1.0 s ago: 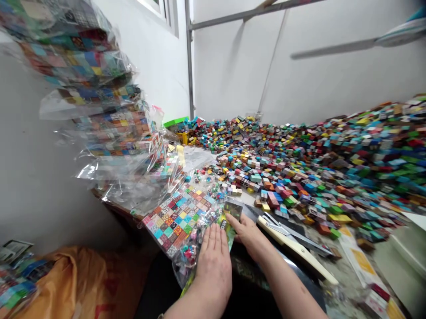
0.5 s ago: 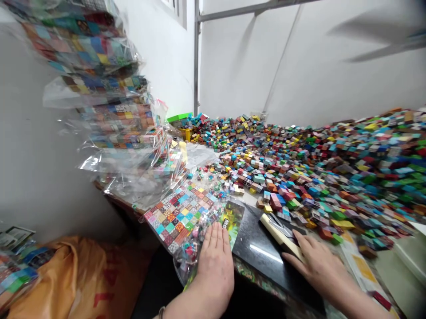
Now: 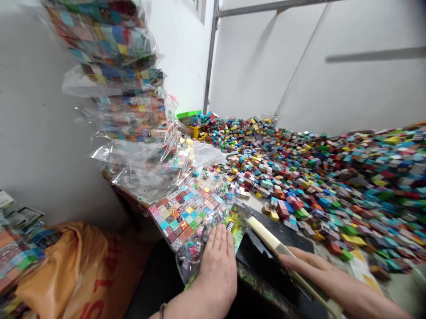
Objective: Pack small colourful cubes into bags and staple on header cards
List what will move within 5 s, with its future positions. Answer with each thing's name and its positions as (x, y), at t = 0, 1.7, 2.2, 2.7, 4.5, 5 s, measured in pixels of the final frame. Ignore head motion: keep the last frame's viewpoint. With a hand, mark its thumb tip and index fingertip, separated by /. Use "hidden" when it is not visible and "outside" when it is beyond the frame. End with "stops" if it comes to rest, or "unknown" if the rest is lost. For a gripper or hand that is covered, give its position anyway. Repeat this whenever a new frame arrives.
cream plier stapler: (288, 261) (271, 232) (265, 231) (266, 232) (263, 232) (261, 233)
right hand: (286, 251)/(279, 252) (266, 224)/(264, 231) (256, 224)/(255, 236) (256, 236)/(263, 244) (253, 242)/(261, 247) (254, 243)/(258, 246)

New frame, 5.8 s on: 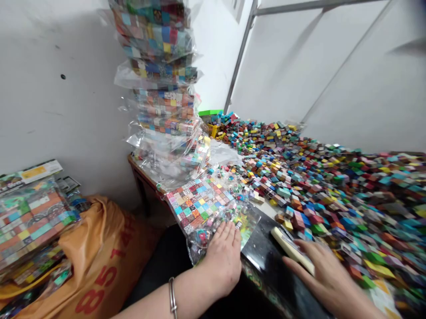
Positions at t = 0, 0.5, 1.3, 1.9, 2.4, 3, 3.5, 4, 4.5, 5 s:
cream plier stapler: (295, 252) (305, 267) (305, 267) (305, 267) (305, 267) (300, 256) (301, 266) (272, 297) (268, 290) (263, 285)
right hand: (284, 259)/(289, 248) (238, 233)/(241, 258) (233, 237)/(237, 252) (216, 253)/(219, 271) (210, 256)/(208, 270) (289, 260)/(305, 244) (305, 278)/(295, 264) outside/(267, 317) (263, 299)/(256, 288) (256, 289)/(251, 285)

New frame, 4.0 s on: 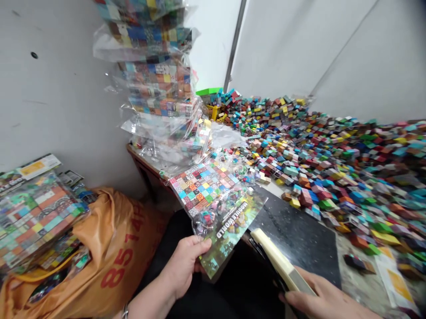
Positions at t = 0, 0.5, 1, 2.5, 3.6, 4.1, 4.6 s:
cream plier stapler: (283, 269) (278, 264) (274, 260) (265, 247) (258, 243) (258, 252) (248, 263)
left hand: (212, 239)/(217, 248) (209, 240)/(211, 248) (207, 240)/(209, 249) (206, 238)/(208, 248) (206, 235)/(209, 245) stops
right hand: (285, 290)/(279, 287) (275, 273)/(267, 263) (268, 265)/(262, 260) (249, 246)/(256, 257) (252, 255)/(256, 264) (251, 266)/(256, 272) unknown

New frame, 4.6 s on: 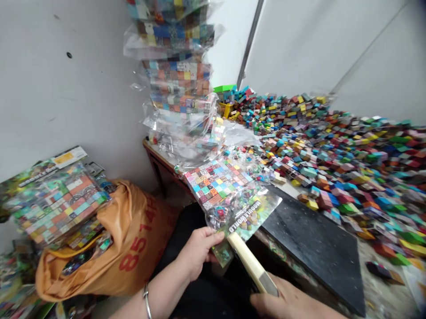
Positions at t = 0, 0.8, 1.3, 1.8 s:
cream plier stapler: (263, 258) (244, 276) (238, 270) (233, 265)
left hand: (226, 232)/(226, 239) (217, 238)/(214, 239) (212, 236)/(213, 240) (208, 234)/(211, 238)

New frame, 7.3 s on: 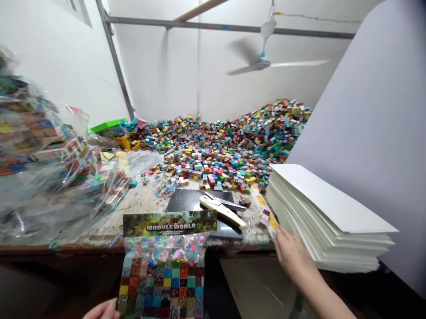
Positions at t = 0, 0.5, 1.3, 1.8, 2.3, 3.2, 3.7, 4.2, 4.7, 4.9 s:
bag of colourful cubes with header card: (161, 271) (168, 263) stops
white and orange sticker label: hidden hidden (263, 237) (263, 238) (263, 237) (269, 227) (283, 193) (288, 236) (238, 257) (206, 266)
strip of labels on yellow backing: (265, 213) (265, 211) (261, 213) (261, 213) (261, 214) (260, 218) (258, 220) (254, 228) (252, 230) (252, 230)
right hand: (275, 237)/(271, 229) (281, 241)/(278, 247) (268, 248)/(259, 243) (267, 250)/(260, 246) (268, 247)/(260, 248) (277, 219)/(275, 223) (297, 191)/(296, 195) (302, 229)/(303, 230) (258, 255)/(254, 253) (226, 287)/(214, 281)

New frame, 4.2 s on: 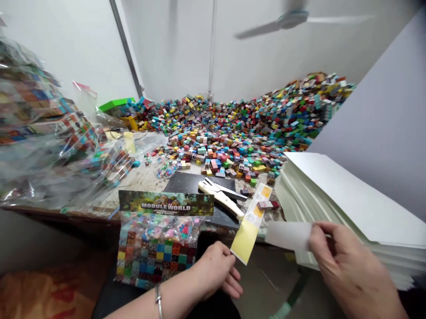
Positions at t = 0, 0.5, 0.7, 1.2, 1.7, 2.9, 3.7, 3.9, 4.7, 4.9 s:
white and orange sticker label: (290, 235) (224, 250) (186, 254) (153, 243) (159, 254) (156, 248) (193, 214) (188, 211) (185, 211) (185, 210)
strip of labels on yellow backing: (253, 220) (245, 223) (245, 223) (253, 219) (243, 220) stops
left hand: (239, 253)/(235, 255) (208, 259)/(229, 270) (190, 251)/(203, 253) (154, 235)/(165, 229) (149, 231)/(174, 239) (110, 239)/(152, 233) (162, 192)/(172, 183) (164, 195)/(173, 185) (168, 197)/(176, 194) (169, 196)/(177, 194)
right hand: (311, 230)/(311, 231) (247, 252)/(244, 249) (203, 280)/(192, 271) (263, 232)/(252, 223) (236, 223)/(232, 216) (172, 249)/(177, 260) (196, 208)/(205, 217) (192, 208)/(202, 217) (189, 206)/(198, 214) (187, 206)/(197, 214)

